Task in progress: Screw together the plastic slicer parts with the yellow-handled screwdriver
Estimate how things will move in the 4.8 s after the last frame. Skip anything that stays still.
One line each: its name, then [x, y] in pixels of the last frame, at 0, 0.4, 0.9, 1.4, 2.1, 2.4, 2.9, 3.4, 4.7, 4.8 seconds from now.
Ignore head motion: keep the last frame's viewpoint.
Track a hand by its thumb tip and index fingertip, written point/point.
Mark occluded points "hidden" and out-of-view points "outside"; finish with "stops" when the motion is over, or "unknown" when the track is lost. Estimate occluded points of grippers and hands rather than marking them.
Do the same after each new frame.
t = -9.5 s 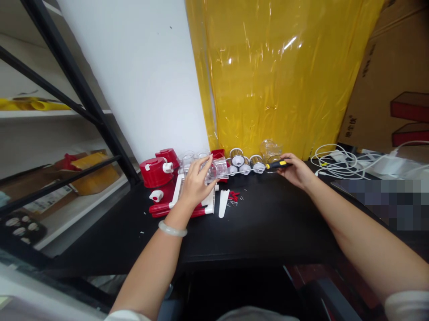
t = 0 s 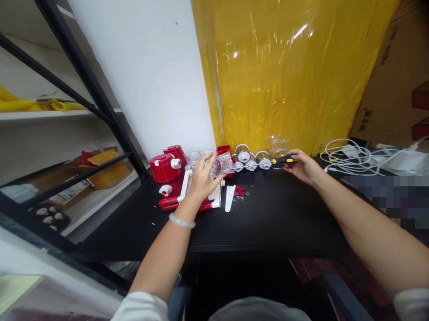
right hand: [288, 156]/[291, 154] [289, 148]/[290, 155] [292, 147]/[289, 155] [296, 145]/[288, 154] [285, 153]/[287, 156] [294, 146]/[290, 155] [295, 145]/[289, 155] [293, 146]/[289, 156] [287, 150]/[290, 156] [288, 153]/[291, 154]

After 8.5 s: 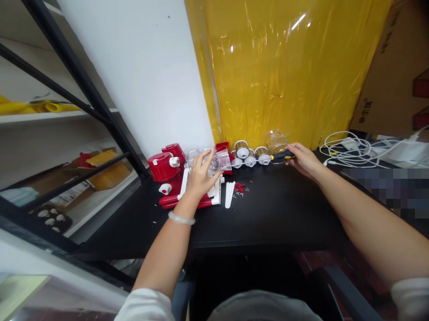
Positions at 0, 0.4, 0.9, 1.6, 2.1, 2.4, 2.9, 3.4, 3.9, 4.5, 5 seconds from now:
right hand: [285, 147]/[288, 150] [288, 143]/[285, 152] [291, 142]/[290, 149] [286, 145]/[289, 150] [284, 145]/[288, 152] [290, 144]/[290, 147] [289, 145]/[289, 147] [287, 148]/[288, 145] [291, 147]/[288, 147] [294, 142]/[290, 146] [289, 145]/[292, 141]

